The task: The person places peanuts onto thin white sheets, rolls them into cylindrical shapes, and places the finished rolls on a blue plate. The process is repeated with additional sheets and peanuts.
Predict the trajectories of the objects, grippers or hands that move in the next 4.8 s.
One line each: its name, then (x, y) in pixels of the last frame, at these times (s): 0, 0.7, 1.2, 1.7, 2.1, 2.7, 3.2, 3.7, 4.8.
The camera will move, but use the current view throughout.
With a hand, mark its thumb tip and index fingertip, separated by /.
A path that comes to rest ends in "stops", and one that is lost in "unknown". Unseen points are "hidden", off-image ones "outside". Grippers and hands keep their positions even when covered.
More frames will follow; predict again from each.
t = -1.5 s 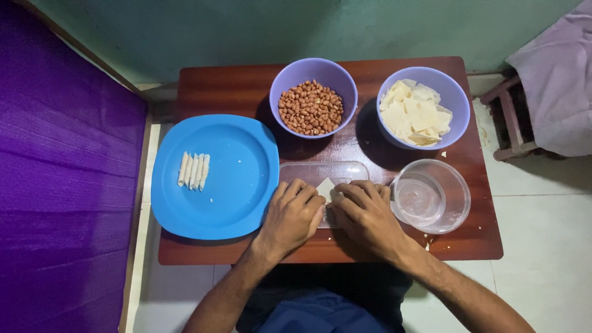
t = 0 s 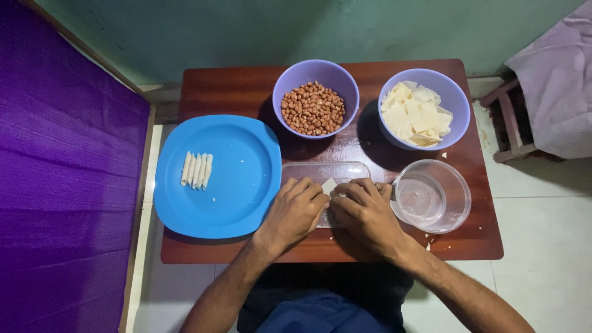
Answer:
left hand: (325, 202)/(320, 206) (325, 203)/(322, 202) (325, 200)/(320, 204) (324, 202)/(320, 203) (325, 199)/(320, 202) (325, 198)/(321, 199) (326, 196)/(322, 198) (326, 195)/(322, 194) (322, 190)/(317, 192)
right hand: (337, 208)/(332, 203) (336, 207)/(331, 199) (337, 207)/(331, 199) (336, 204)/(329, 197) (336, 202)/(329, 197) (335, 201)/(331, 195) (338, 199)/(331, 195) (339, 198)/(331, 192) (333, 192)/(329, 188)

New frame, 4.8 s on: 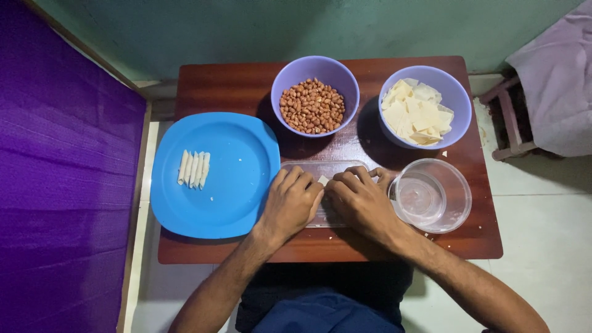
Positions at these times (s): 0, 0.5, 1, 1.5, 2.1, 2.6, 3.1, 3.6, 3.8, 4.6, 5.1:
thin white pastry sheet: (324, 181) (322, 179) (321, 178) hidden hidden (324, 190) (335, 201) (326, 190) (326, 190) (329, 199) (326, 198)
left hand: (322, 189)/(317, 191) (321, 187)/(317, 188) (318, 188)/(316, 186) (316, 182)/(317, 182) (315, 183)/(317, 180) (321, 207)/(322, 195) (336, 210)/(342, 202) (320, 191)/(329, 191) (321, 191)/(330, 194) (331, 208)/(337, 205) (326, 205)/(337, 200)
right hand: (334, 191)/(329, 187) (334, 189)/(327, 185) (332, 186)/(327, 183) (328, 185)/(325, 182) (328, 186)/(324, 181) (329, 189)/(332, 188) (346, 208)/(346, 201) (389, 207)/(410, 188) (397, 215)/(418, 210) (350, 228)/(350, 237) (346, 234)/(352, 235)

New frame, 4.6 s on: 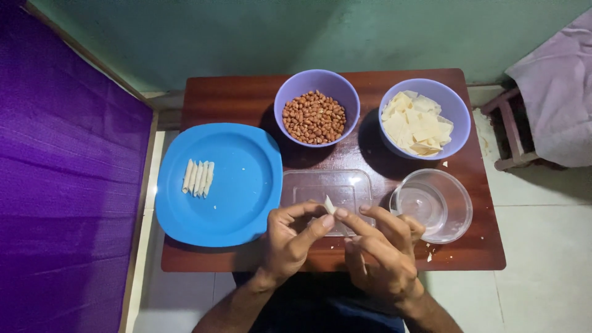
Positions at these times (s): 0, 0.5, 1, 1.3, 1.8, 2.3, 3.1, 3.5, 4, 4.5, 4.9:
right hand: (351, 238)/(350, 246) (347, 243)/(352, 244) (351, 232)/(355, 231) (330, 231)/(335, 200) (335, 225)/(336, 201) (327, 230)/(336, 203) (320, 251)/(331, 209) (330, 255)/(347, 211) (329, 257)/(351, 237) (341, 253)/(361, 224) (326, 243)/(339, 195)

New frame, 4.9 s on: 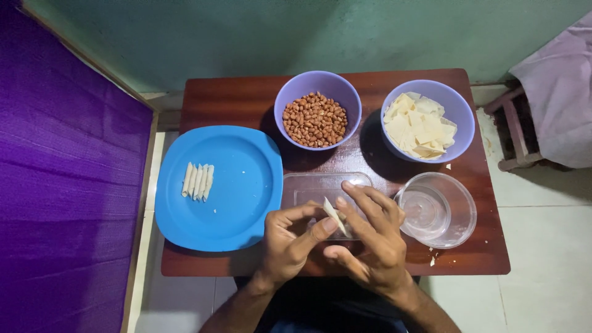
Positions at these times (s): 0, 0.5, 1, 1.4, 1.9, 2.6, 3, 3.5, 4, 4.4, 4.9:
thin white pastry sheet: (334, 216) (327, 211) (325, 214) (325, 213) (328, 214) (329, 215) (336, 219) (325, 213) (322, 216) stops
left hand: (334, 221)/(339, 220) (337, 222)/(332, 221) (337, 227)/(329, 220) (333, 224)/(336, 220) (337, 225)/(338, 217) (336, 226)/(336, 226) (335, 224)/(339, 224) (336, 225)/(331, 220) (332, 228)/(331, 224) (332, 226)/(330, 222) (325, 227)/(325, 222)
right hand: (326, 250)/(340, 201) (315, 256)/(332, 202) (317, 262)/(329, 203) (330, 281)/(344, 212) (340, 292)/(364, 237) (331, 277)/(356, 229) (331, 263)/(340, 206) (315, 259)/(332, 208) (333, 264)/(343, 217) (344, 270)/(356, 217) (341, 277)/(363, 232)

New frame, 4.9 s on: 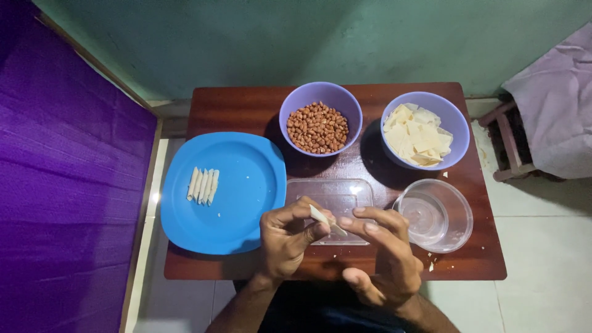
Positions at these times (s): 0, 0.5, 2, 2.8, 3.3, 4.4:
thin white pastry sheet: (325, 219) (321, 213) (322, 209) (335, 208) (330, 207) (338, 215)
left hand: (330, 227)/(330, 223) (332, 226)/(331, 226) (317, 212)/(323, 204) (342, 217)/(347, 209) (336, 220)/(341, 212) (337, 218)/(342, 215)
right hand: (346, 274)/(367, 231) (325, 268)/(348, 230) (385, 230)/(419, 207) (352, 258)/(373, 247) (342, 257)/(363, 240) (334, 249)/(343, 197)

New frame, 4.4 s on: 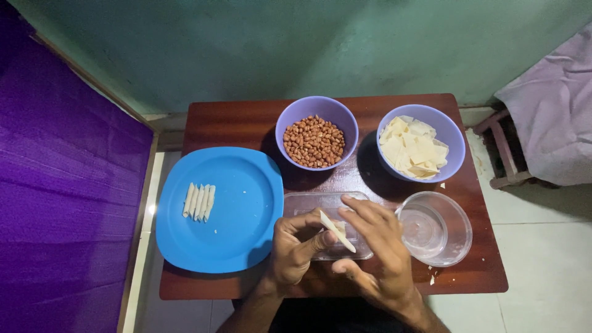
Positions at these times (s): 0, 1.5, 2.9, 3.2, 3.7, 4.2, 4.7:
thin white pastry sheet: (337, 231) (321, 231) (322, 231) (324, 237) (323, 239) (325, 239) (319, 234)
left hand: (336, 235)/(341, 231) (332, 242)/(332, 241) (331, 239)/(324, 228) (328, 245)/(322, 237) (325, 244)/(320, 236) (328, 243)/(322, 237) (323, 238)/(313, 221)
right hand: (333, 267)/(342, 213) (319, 277)/(330, 226) (339, 233)/(334, 225) (332, 241)/(326, 229) (328, 244)/(325, 235) (330, 244)/(329, 235) (326, 238)/(321, 233)

